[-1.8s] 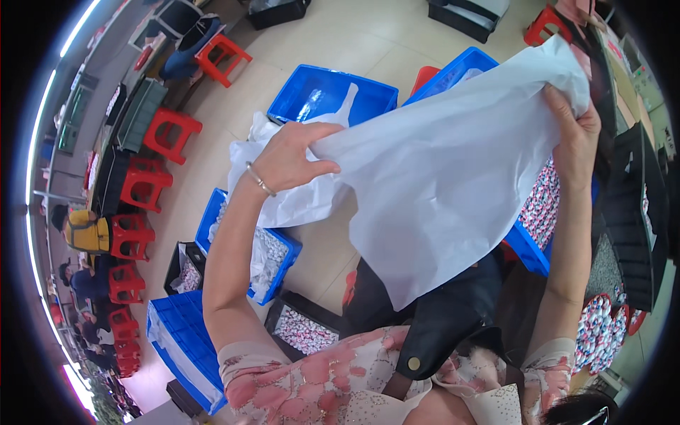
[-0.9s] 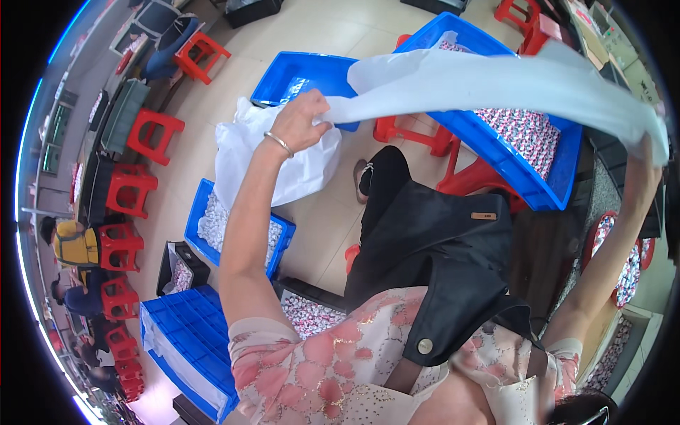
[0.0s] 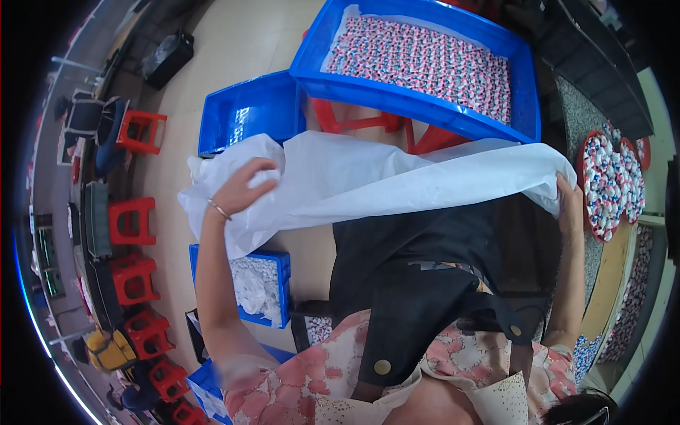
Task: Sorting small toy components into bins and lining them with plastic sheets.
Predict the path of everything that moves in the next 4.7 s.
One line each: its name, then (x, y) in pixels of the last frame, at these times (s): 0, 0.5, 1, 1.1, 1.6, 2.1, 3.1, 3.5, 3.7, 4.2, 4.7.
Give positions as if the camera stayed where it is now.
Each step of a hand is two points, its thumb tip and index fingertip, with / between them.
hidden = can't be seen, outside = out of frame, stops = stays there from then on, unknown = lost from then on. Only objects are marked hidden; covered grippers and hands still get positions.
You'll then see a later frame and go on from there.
white liner sheet: (409, 183) (452, 152) (284, 42) (243, 62) (168, 171) (127, 286) (261, 175) (245, 173) (261, 187) (241, 199) (229, 201)
left hand: (274, 189)/(276, 170) (443, 171)/(443, 93) (181, 12)/outside (133, 42)/(145, 24) (54, 224)/(58, 196) (67, 273)/(68, 242) (231, 252)/(223, 241) (225, 254)/(212, 244) (218, 260)/(200, 253) (217, 283)/(209, 272) (214, 298)/(201, 288)
right hand: (562, 175)/(555, 168) (538, 128)/(531, 125) (490, 84)/(496, 58) (460, 90)/(449, 68) (247, 43)/(244, 40) (224, 112)/(204, 87) (317, 77)/(309, 77) (316, 66)/(315, 61) (331, 65)/(333, 57) (308, 103)/(296, 102) (303, 97)/(295, 96)

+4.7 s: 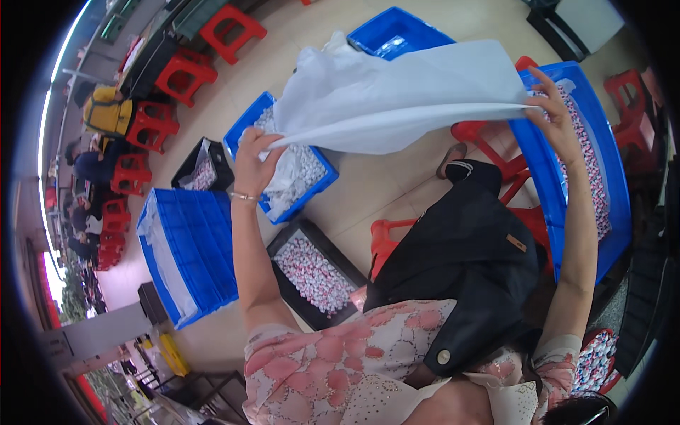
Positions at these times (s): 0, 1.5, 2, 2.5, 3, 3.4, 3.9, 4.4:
white liner sheet: (404, 104) (586, 338) (560, 382) (607, 342) (570, 362) (581, 209) (555, 155) (542, 162)
left hand: (279, 154)/(278, 135) outside outside (571, 315)/(577, 310) (509, 347)/(503, 349) (545, 158)/(543, 160) (558, 93)/(561, 84) (549, 82)/(557, 74)

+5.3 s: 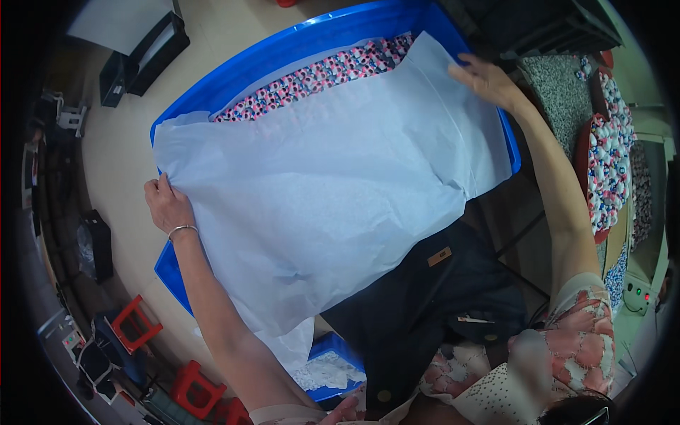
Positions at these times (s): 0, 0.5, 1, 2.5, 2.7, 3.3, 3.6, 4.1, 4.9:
white liner sheet: (329, 191) (337, 183) (326, 162) (336, 184) (334, 182) (338, 178) (335, 166) (330, 149) (331, 132)
left hand: (167, 186)/(164, 175) (160, 194)/(157, 184) (162, 175)/(159, 166) (207, 146)/(196, 136) (206, 148)/(190, 141) (256, 272)/(240, 267) (259, 271)/(249, 264) (264, 264)/(258, 271) (220, 130)/(203, 125)
right hand: (456, 78)/(459, 67) (491, 69)/(490, 57) (458, 64)/(445, 49) (434, 48)/(429, 38) (438, 42)/(431, 33) (485, 178)/(487, 155) (488, 178)/(482, 165) (486, 177)/(487, 174) (440, 43)/(433, 31)

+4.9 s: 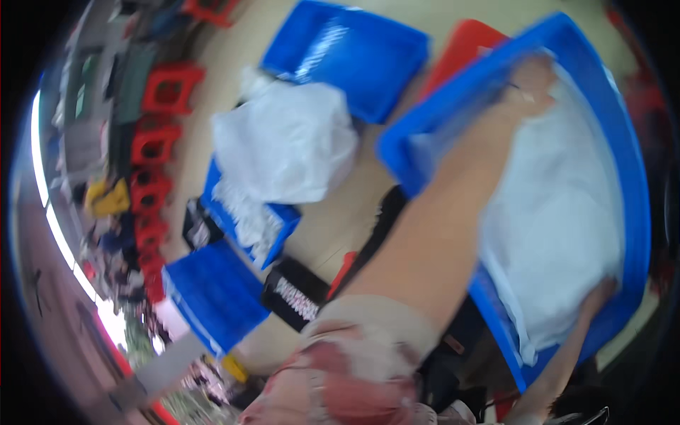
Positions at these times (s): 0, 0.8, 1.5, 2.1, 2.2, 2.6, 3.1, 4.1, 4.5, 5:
white liner sheet: (552, 212) (563, 177) (563, 177) (585, 109) (573, 108) (559, 110) (556, 112) (537, 120) (542, 133) (543, 129)
left hand: (563, 101)/(563, 76) (322, 120)/(313, 109) (261, 176)/(250, 163) (433, 23)/(434, 22) (422, 39)/(418, 36) (413, 57)/(405, 53) outside (466, 124)/(510, 131) (525, 67)/(560, 54) (452, 269)/(476, 263)
right hand: (606, 292)/(614, 285) (604, 254)/(621, 237) (617, 261)/(625, 253) (563, 295)/(570, 288) (560, 296)/(565, 291) (564, 308)/(564, 300) (627, 237)/(631, 230) (531, 197)/(545, 152) (617, 216)/(632, 223) (502, 239)/(532, 209)

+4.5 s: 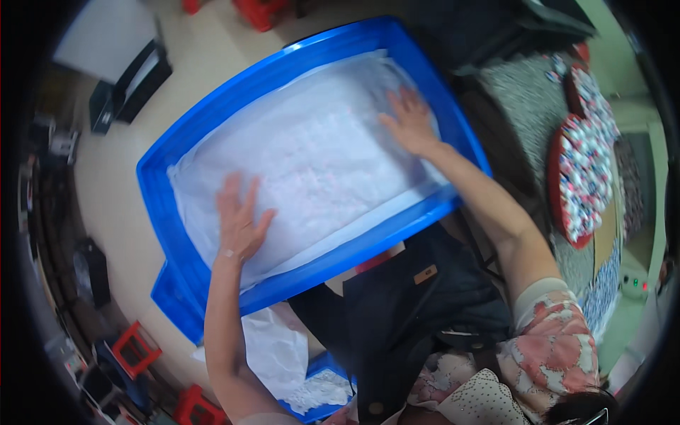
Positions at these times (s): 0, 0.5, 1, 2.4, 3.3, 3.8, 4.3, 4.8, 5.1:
red plastic bowl: (579, 181) (579, 181) (579, 181) (533, 192) (418, 181) (375, 204) (361, 171) (528, 200) (573, 204)
left hand: (268, 217)/(257, 184) (387, 301)/(385, 290) (307, 298)/(306, 287) (500, 181)/(486, 164) (392, 178)/(379, 167) (346, 212)/(337, 187) (354, 213)/(376, 169) (519, 231)/(512, 212) (492, 229)/(488, 218)
right hand: (380, 122)/(387, 96) (375, 271)/(357, 264) (319, 291)/(290, 274) (571, 188)/(563, 184) (474, 156)/(467, 155) (468, 161)/(463, 155) (468, 169)/(466, 157) (562, 204)/(565, 179) (590, 223)/(595, 210)

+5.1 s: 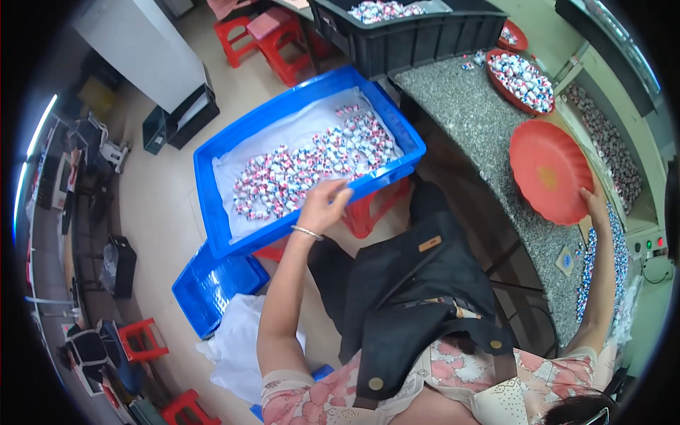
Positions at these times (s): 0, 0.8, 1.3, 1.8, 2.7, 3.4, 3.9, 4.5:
handful of small pink, white and blue toy parts: hidden (342, 115) (349, 111) (348, 108) (346, 103) stops
left hand: (348, 193)/(347, 183) (342, 145)/(345, 132) (353, 118)/(354, 113) (350, 113)/(349, 106) (352, 103)/(351, 99) (350, 111)/(351, 104) (348, 107)/(350, 97) (351, 102)/(352, 98)
right hand: (579, 185)/(584, 166) (380, 150)/(379, 137) (379, 143)/(385, 131) (377, 147)/(384, 133) (376, 151)/(382, 136) unknown

